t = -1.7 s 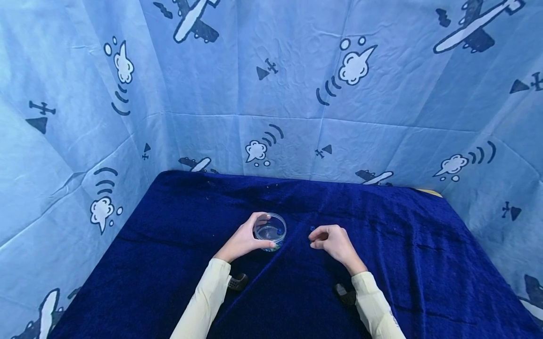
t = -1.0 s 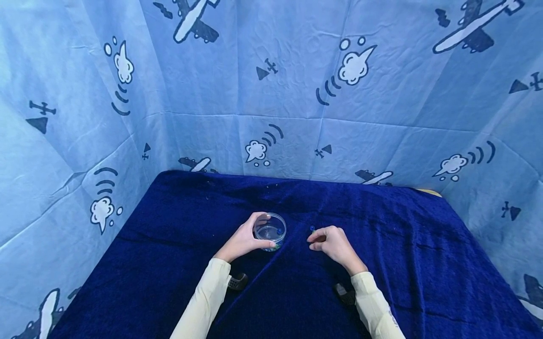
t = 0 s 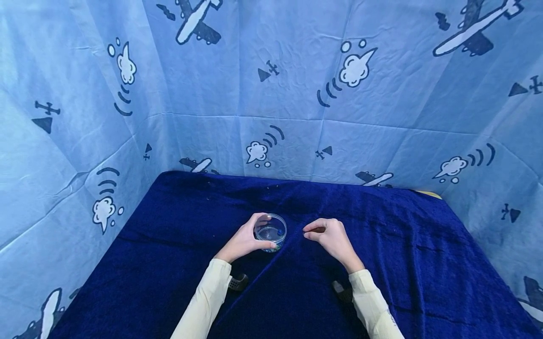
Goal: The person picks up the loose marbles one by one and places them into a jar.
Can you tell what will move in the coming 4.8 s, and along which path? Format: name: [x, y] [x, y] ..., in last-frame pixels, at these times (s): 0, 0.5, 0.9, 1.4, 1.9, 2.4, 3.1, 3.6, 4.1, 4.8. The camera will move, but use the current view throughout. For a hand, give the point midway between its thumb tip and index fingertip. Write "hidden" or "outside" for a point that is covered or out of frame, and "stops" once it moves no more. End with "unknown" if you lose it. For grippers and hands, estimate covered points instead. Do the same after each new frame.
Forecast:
small glass marble: [305, 234] [296, 225] [289, 223] [283, 223] [279, 225] [278, 225] hidden hidden hidden hidden
right hand: [315, 232] [307, 224] [299, 222] [293, 222] [289, 222] [289, 223] [292, 221] [296, 219] [301, 218] [309, 217]

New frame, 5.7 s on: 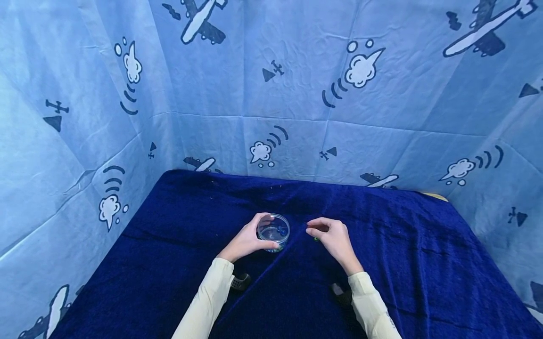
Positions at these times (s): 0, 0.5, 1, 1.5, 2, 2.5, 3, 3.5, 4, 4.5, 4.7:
yellowish glass marble: [316, 239] hidden hidden hidden [316, 242] [315, 243] [314, 240] [308, 231] [298, 226] [290, 224] [287, 225]
right hand: [318, 226] [322, 232] [324, 232] [325, 235] [326, 241] [326, 243] [324, 238] [319, 229] [310, 224] [300, 222] [298, 223]

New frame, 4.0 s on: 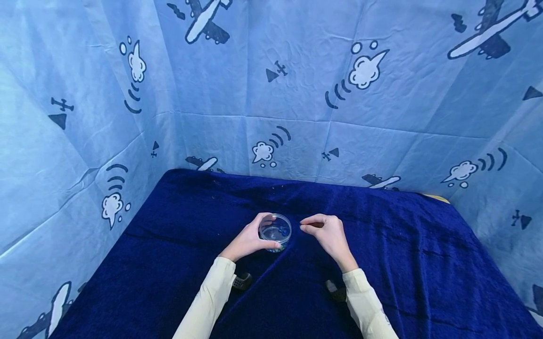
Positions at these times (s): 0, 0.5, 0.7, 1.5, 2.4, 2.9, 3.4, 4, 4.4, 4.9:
yellowish glass marble: [300, 226] [292, 224] [289, 225] [283, 224] [282, 224] hidden hidden hidden hidden hidden
right hand: [312, 224] [302, 223] [300, 224] [295, 223] [294, 223] [298, 220] [304, 217] stops

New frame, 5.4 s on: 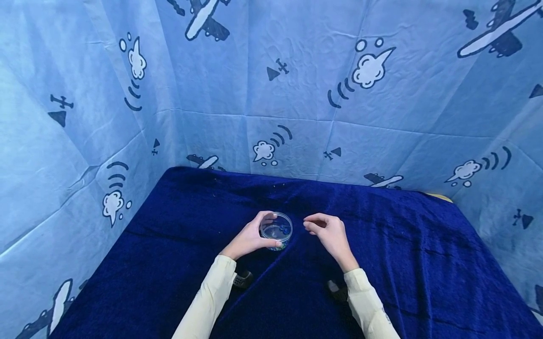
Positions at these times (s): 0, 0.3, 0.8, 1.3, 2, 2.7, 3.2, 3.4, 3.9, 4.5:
right hand: [315, 221] [320, 223] [327, 228] [330, 230] stops

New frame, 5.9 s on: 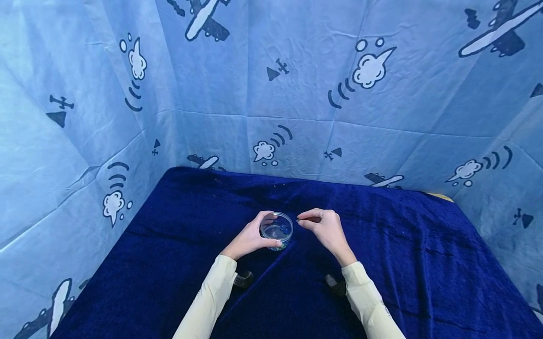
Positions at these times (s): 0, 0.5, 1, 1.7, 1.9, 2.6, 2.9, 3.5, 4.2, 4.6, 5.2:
yellow-green glass marble: [298, 221] [291, 221] [286, 223] [287, 222] [270, 231] [270, 231] [270, 231] [270, 231] hidden hidden hidden
right hand: [309, 219] [300, 219] [298, 221] [299, 220] [299, 220] [304, 219] [306, 219] [310, 220] [322, 220] [328, 221] [331, 223]

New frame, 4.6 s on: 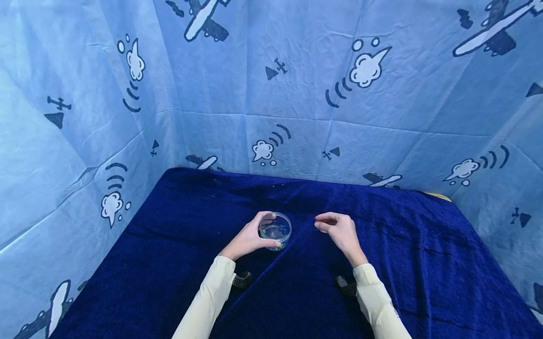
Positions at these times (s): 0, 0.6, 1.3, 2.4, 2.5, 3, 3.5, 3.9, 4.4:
blue glass marble: [317, 229] [317, 229] [317, 229] [314, 226] [312, 225] [306, 223] [301, 221] [294, 220] [292, 220]
right hand: [326, 220] [330, 222] [325, 228] [324, 225] [323, 224] [318, 222] [312, 219] [306, 219] [302, 217]

